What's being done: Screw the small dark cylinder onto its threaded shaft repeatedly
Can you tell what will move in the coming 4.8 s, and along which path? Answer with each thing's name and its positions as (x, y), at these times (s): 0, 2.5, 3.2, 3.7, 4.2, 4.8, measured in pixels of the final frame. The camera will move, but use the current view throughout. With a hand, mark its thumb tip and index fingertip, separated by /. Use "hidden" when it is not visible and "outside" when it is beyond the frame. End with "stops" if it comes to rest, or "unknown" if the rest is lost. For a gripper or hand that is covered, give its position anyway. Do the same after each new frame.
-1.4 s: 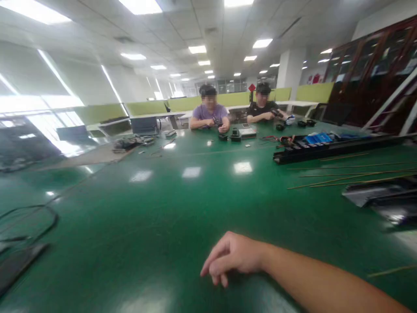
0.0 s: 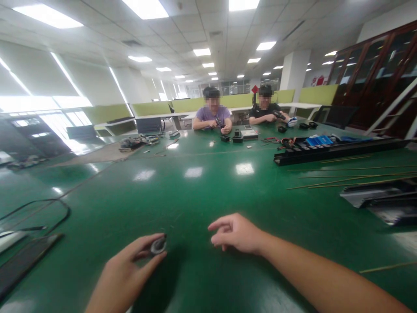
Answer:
right hand: (211, 246)/(208, 232) (221, 220)/(216, 219) (222, 220)/(216, 219) (222, 220)/(216, 219) (222, 221)/(217, 222) (224, 224)/(219, 228)

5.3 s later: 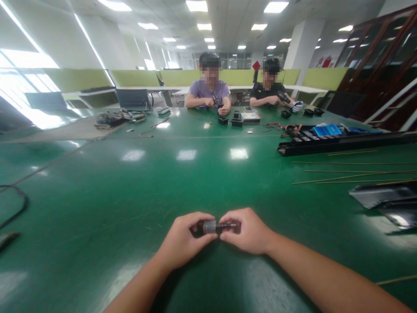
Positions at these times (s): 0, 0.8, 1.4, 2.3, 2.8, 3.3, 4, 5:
small dark metal cylinder with threaded shaft: (211, 227) (211, 227) (212, 226) (212, 224) (210, 221) (209, 218) (206, 217) (205, 216)
left hand: (213, 233)/(215, 222) (214, 235)/(215, 224) (217, 234)/(218, 223) (215, 231)/(217, 219) (214, 229)/(215, 215) (211, 226)/(213, 212) (210, 225)/(211, 211) (208, 224)/(209, 210)
right hand: (222, 237)/(218, 231) (223, 236)/(220, 232) (222, 231)/(220, 231) (223, 227)/(221, 228) (224, 224)/(222, 224) (224, 224)/(224, 221) (226, 221)/(226, 222) (227, 219)/(228, 221)

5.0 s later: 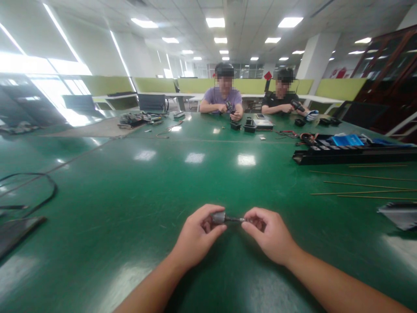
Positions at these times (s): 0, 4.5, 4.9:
small dark metal cylinder with threaded shaft: (220, 218) hidden (148, 235)
right hand: (243, 223)/(244, 226) (238, 277)/(224, 264) (241, 232)/(237, 227)

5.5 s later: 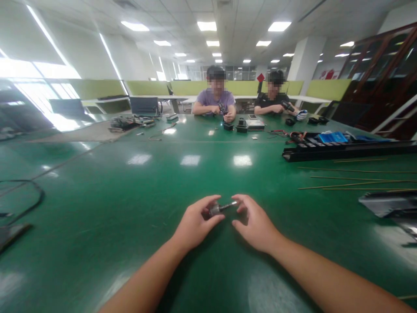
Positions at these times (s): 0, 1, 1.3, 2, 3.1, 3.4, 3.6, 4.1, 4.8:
small dark metal cylinder with threaded shaft: (216, 210) (223, 217) (223, 217) (222, 217) (222, 216) (221, 215) (220, 215) (219, 214) (217, 212)
left hand: (222, 217)/(222, 201) (225, 222)/(226, 214) (226, 222)/(227, 215) (227, 222)/(226, 215) (225, 219)/(225, 212) (224, 219)/(225, 211) (224, 218)/(224, 211) (222, 218)/(223, 210) (221, 217)/(221, 209)
right hand: (237, 221)/(233, 199) (233, 222)/(228, 218) (233, 221)/(229, 218) (233, 221)/(230, 217) (233, 219)/(232, 217) (234, 217)/(233, 217) (234, 217)/(233, 216) stops

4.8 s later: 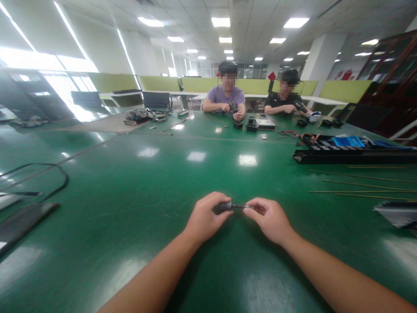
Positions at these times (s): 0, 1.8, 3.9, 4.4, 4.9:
small dark metal cylinder with threaded shaft: (227, 206) (171, 213) hidden hidden (163, 212)
left hand: (230, 212)/(231, 203) (193, 213)/(183, 200) unknown
right hand: (245, 210)/(244, 210) (252, 193)/(254, 213) (240, 239)/(229, 238) (240, 241)/(228, 237) (244, 218)/(237, 213)

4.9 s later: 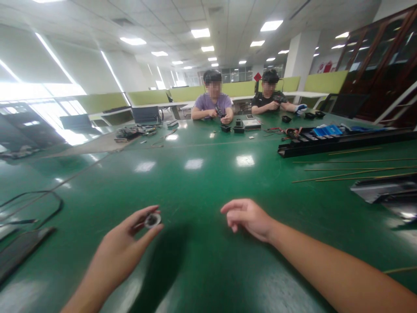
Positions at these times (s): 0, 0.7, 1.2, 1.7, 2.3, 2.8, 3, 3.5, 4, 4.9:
small dark metal cylinder with threaded shaft: (152, 221) (214, 207) (219, 213) (219, 214) (219, 214) (220, 214) (219, 213) (219, 213) (216, 211) (214, 208)
left hand: (172, 218)/(168, 204) (216, 212)/(216, 200) (221, 217)/(222, 210) (222, 218)/(223, 210) (222, 218)/(224, 211) (222, 217)/(224, 211) (221, 217)/(223, 211) (222, 216)/(223, 210) (219, 214)/(221, 207) (215, 212)/(217, 204)
right hand: (227, 216)/(222, 212) (231, 217)/(226, 204) (230, 218)/(226, 211) (230, 218)/(224, 209) (229, 218)/(224, 214) (229, 217)/(224, 215) (230, 217)/(225, 215) (229, 217)/(226, 214) (229, 214)/(227, 212) (230, 211)/(229, 210)

